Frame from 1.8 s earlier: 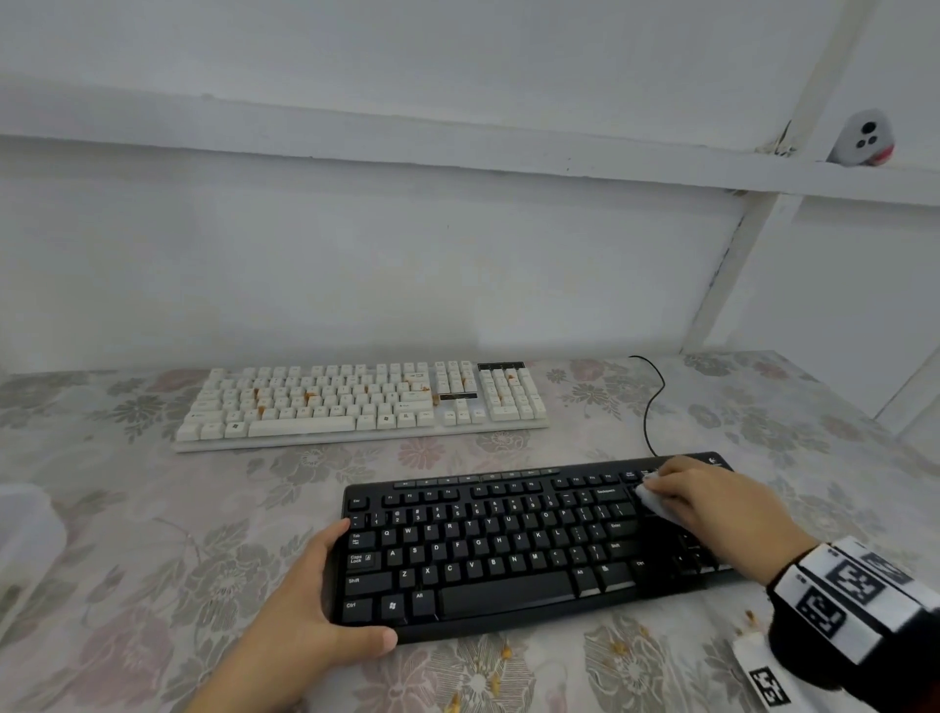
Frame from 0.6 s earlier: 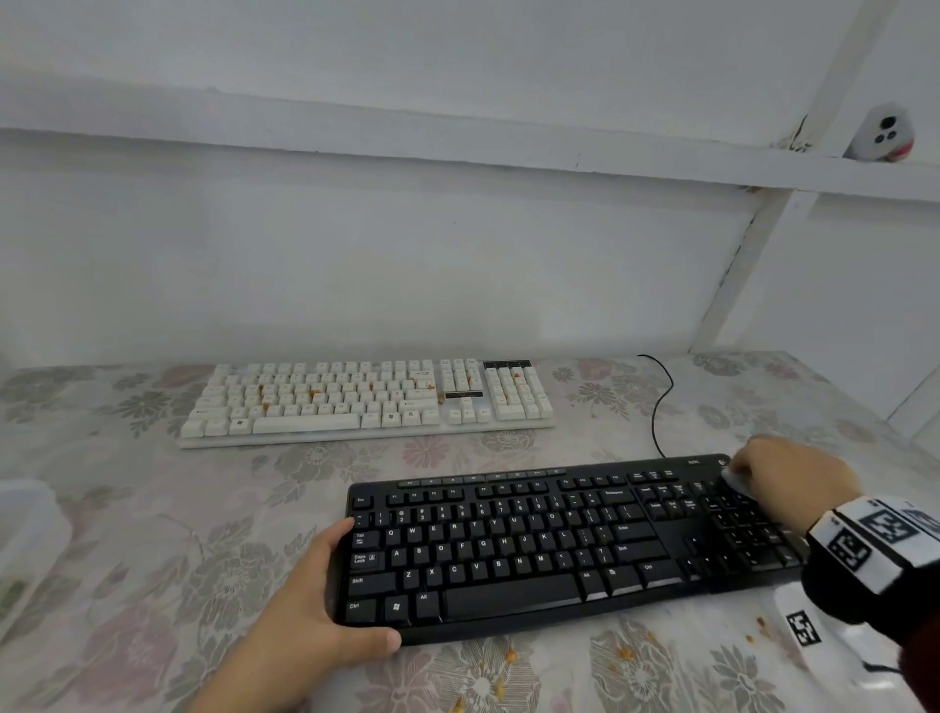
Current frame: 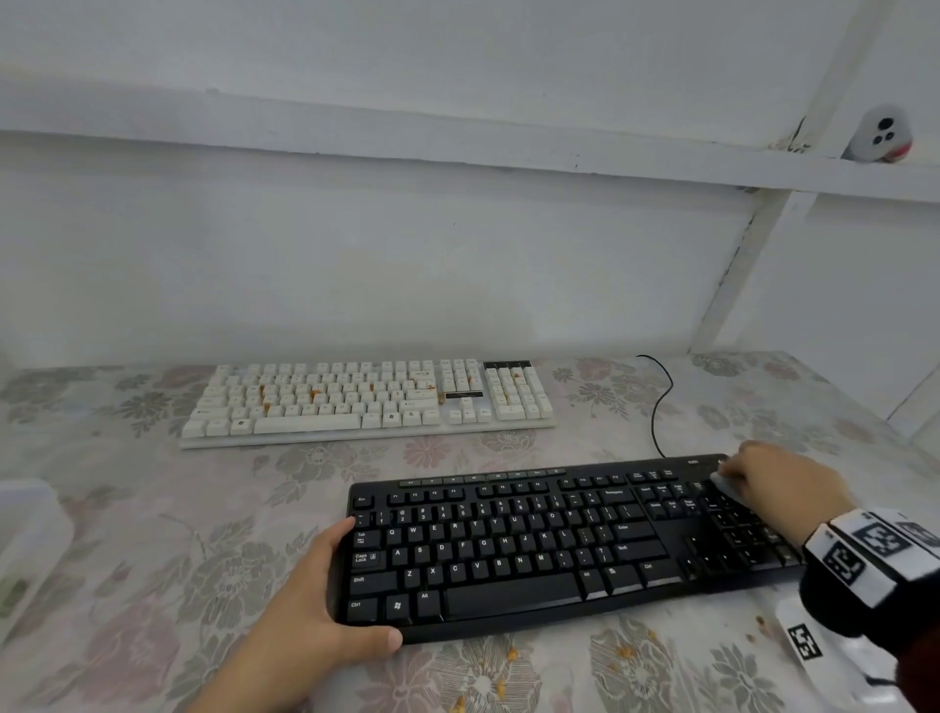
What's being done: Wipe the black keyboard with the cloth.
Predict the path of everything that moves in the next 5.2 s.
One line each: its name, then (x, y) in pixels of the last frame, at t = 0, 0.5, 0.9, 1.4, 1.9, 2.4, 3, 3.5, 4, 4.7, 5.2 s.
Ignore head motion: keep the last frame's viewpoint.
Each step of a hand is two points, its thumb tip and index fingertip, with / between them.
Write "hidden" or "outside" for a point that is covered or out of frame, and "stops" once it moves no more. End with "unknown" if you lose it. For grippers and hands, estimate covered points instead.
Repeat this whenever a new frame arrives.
light gray cloth: (727, 485) (448, 517) (444, 520) (439, 524) (460, 533) (347, 559) (619, 520) (510, 532) (546, 527) (749, 501) (700, 511)
left hand: (408, 687)/(375, 517) (402, 655)/(380, 519) (391, 643)/(375, 529) (400, 649)/(381, 527) (396, 646)/(377, 529) (407, 638)/(363, 506) (399, 650)/(344, 500) (405, 641)/(344, 499) (398, 691)/(353, 500) (399, 678)/(353, 499) (395, 690)/(355, 498)
right hand: (716, 471)/(731, 493) (437, 502)/(456, 511) (409, 542)/(400, 530) (430, 507)/(451, 516) (473, 526)/(476, 533) (358, 538)/(361, 546) (616, 497)/(639, 522) (515, 525)/(515, 533) (537, 518)/(548, 529) (737, 489)/(755, 514) (700, 508)/(711, 523)

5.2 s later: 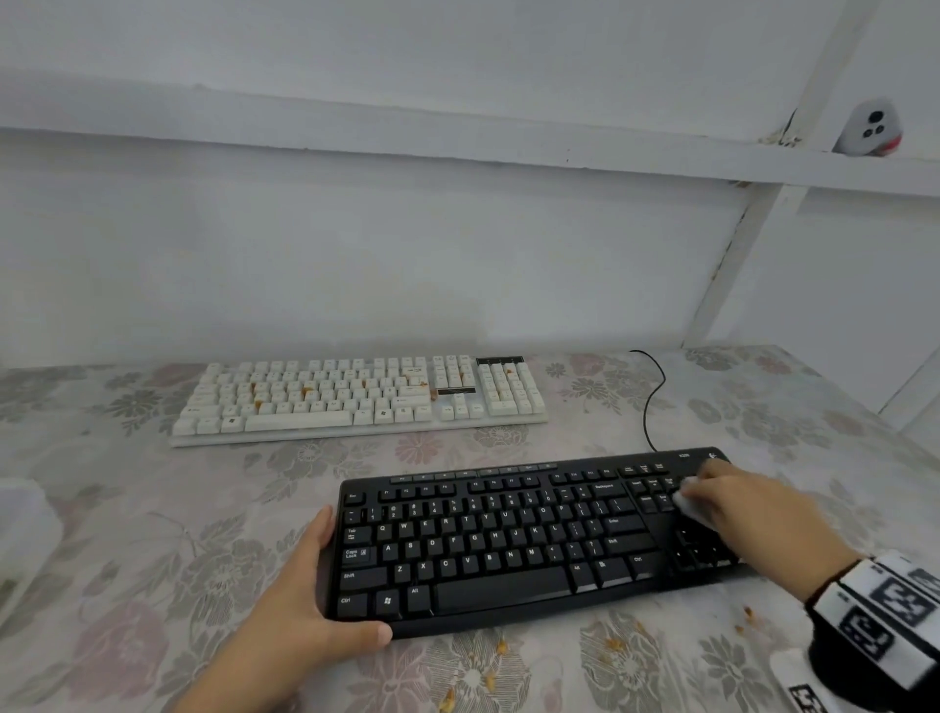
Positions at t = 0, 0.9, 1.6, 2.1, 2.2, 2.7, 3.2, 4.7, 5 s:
light gray cloth: (690, 504) (698, 501) (381, 555) (441, 542) (477, 537) (337, 567) (507, 535) (578, 533) (645, 518)
left hand: (383, 683)/(346, 495) (382, 683)/(347, 495) (383, 636)/(353, 508) (390, 652)/(363, 516) (392, 651)/(360, 510) (400, 633)/(368, 519) (391, 651)/(357, 516) (388, 660)/(364, 508) (388, 666)/(365, 512)
right hand: (691, 501)/(701, 516) (689, 492)/(704, 515) (381, 533)/(396, 535) (468, 549)/(459, 549) (521, 598)/(513, 582) (362, 551)/(355, 548) (497, 510)/(516, 519) (563, 524)/(586, 532) (624, 506)/(650, 520)

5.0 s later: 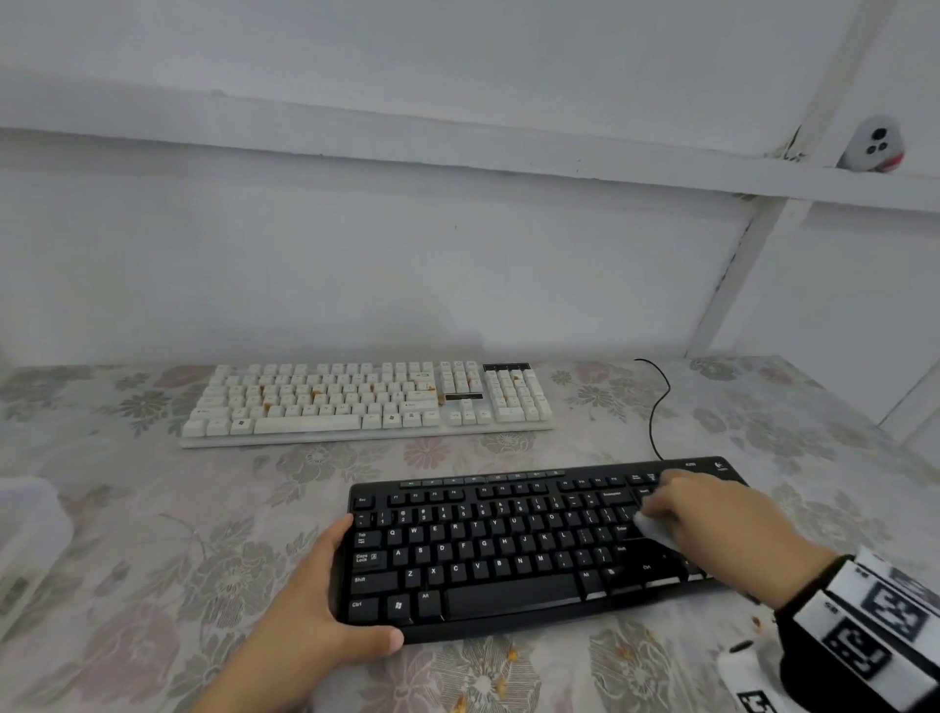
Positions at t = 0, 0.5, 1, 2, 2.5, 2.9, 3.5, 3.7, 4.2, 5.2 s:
light gray cloth: (654, 526) (638, 538) (785, 524) (578, 530) (402, 576) (512, 558) (452, 571) (537, 561) (578, 564) (686, 557)
left hand: (401, 671)/(376, 516) (412, 693)/(383, 512) (409, 673)/(379, 513) (409, 662)/(374, 512) (398, 661)/(381, 523) (400, 646)/(382, 521) (399, 672)/(375, 516) stops
right hand: (634, 514)/(659, 529) (623, 531)/(634, 543) (766, 517)/(777, 540) (550, 527)/(564, 527) (429, 565)/(412, 559) (509, 534)/(536, 548) (475, 561)/(458, 565) (537, 549)/(549, 562) (567, 556)/(562, 557) (669, 543)/(689, 567)

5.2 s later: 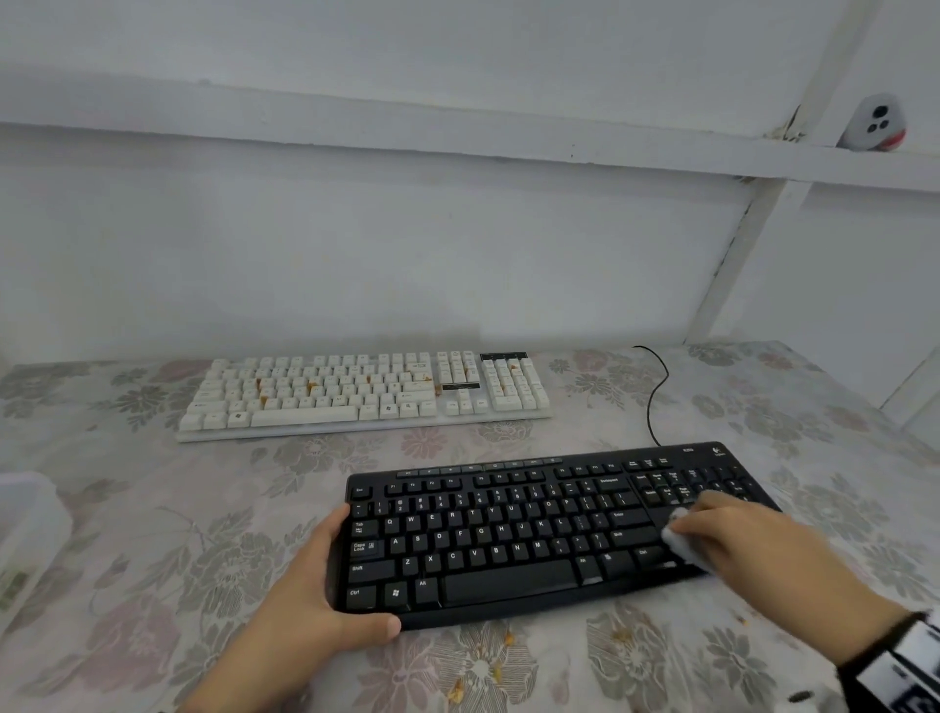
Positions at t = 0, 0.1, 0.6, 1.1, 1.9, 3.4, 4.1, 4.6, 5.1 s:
light gray cloth: (683, 541) (725, 536) (672, 540) (774, 528) (729, 510) (487, 570) (512, 591) (569, 583) (660, 549)
left hand: (400, 652)/(368, 499) (407, 666)/(373, 501) (399, 659)/(371, 502) (401, 683)/(374, 506) (399, 650)/(367, 502) (403, 674)/(379, 510) (407, 680)/(371, 504) (406, 675)/(370, 504) (410, 668)/(377, 507)
right hand: (665, 527)/(685, 551) (713, 524)/(734, 551) (669, 538)/(638, 535) (754, 514)/(768, 537) (703, 496)/(704, 512) (474, 562)/(464, 563) (578, 673)/(540, 647) (613, 660)/(564, 615) (654, 546)/(615, 526)

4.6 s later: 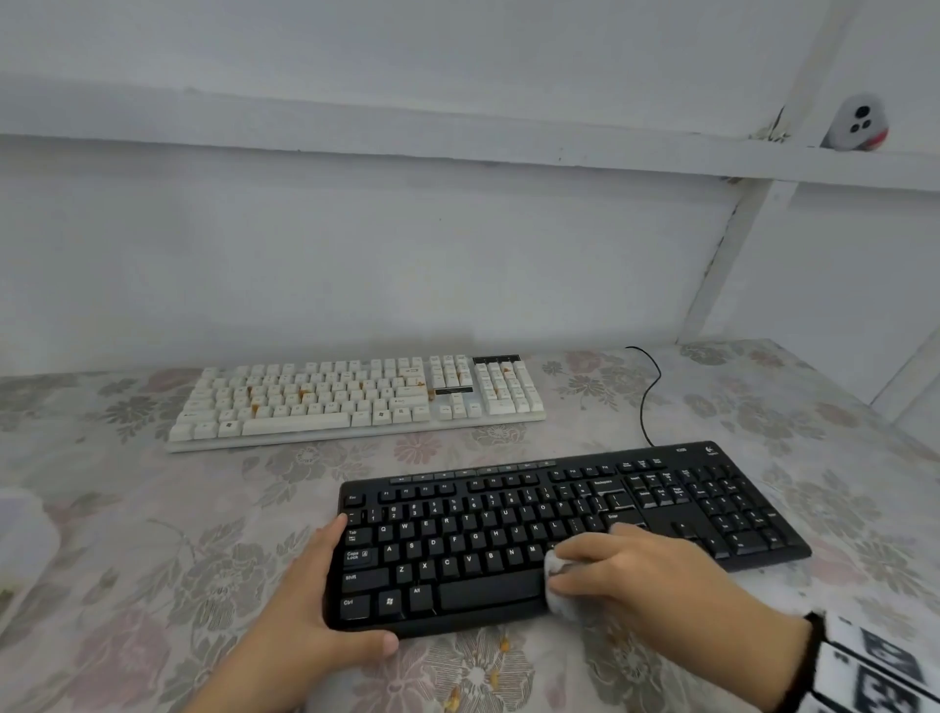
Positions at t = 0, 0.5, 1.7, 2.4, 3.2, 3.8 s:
light gray cloth: (564, 587) (653, 551) (692, 542) (763, 531) (790, 534) (833, 535)
right hand: (609, 663)/(560, 620) (646, 548)/(609, 528) (695, 548)/(665, 553) (757, 521)/(745, 555) (761, 510)/(775, 543) (820, 526)/(832, 514)

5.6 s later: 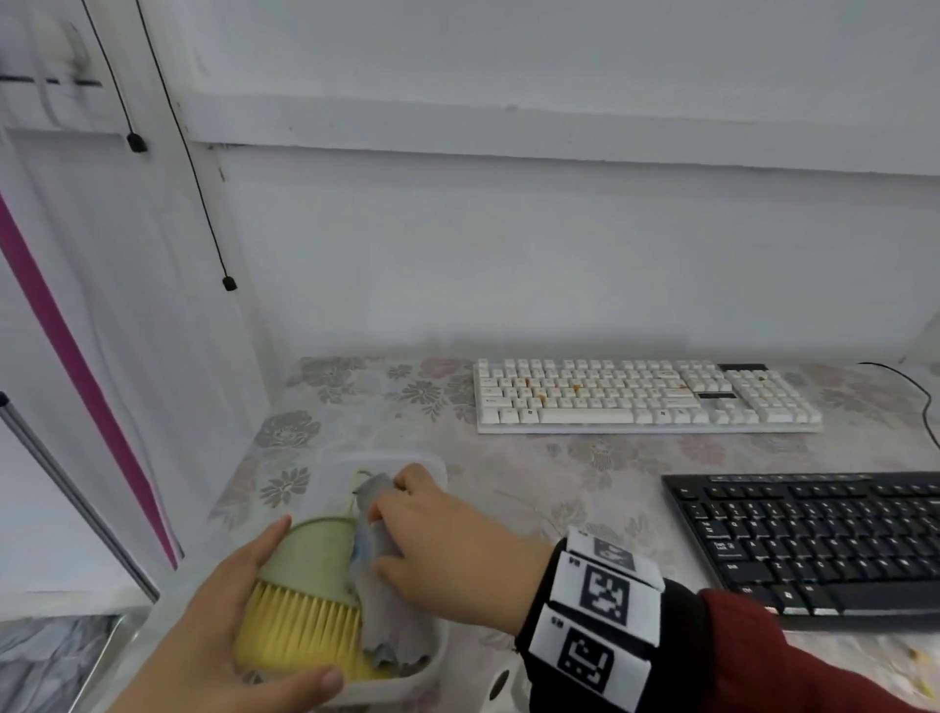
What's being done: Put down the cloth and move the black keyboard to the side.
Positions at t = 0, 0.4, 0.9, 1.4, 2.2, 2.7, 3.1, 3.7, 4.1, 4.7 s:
black keyboard: (869, 544) (869, 544) (869, 544) (869, 544) (885, 548) (877, 556) (899, 548) outside outside (937, 409)
light gray cloth: (385, 588) (398, 596) (409, 576) (409, 576) hidden hidden hidden hidden hidden hidden
left hand: outside/(305, 509) outside/(301, 499) (337, 640)/(315, 472) (764, 654)/(680, 514) (845, 601)/(743, 502) (898, 663)/(772, 511) outside/(727, 504) outside/(912, 456) outside/(898, 430) (894, 431)/(829, 389)
right hand: (394, 541)/(382, 518) (407, 570)/(418, 537) (460, 562)/(457, 468) (885, 566)/(859, 478) outside outside outside outside outside outside

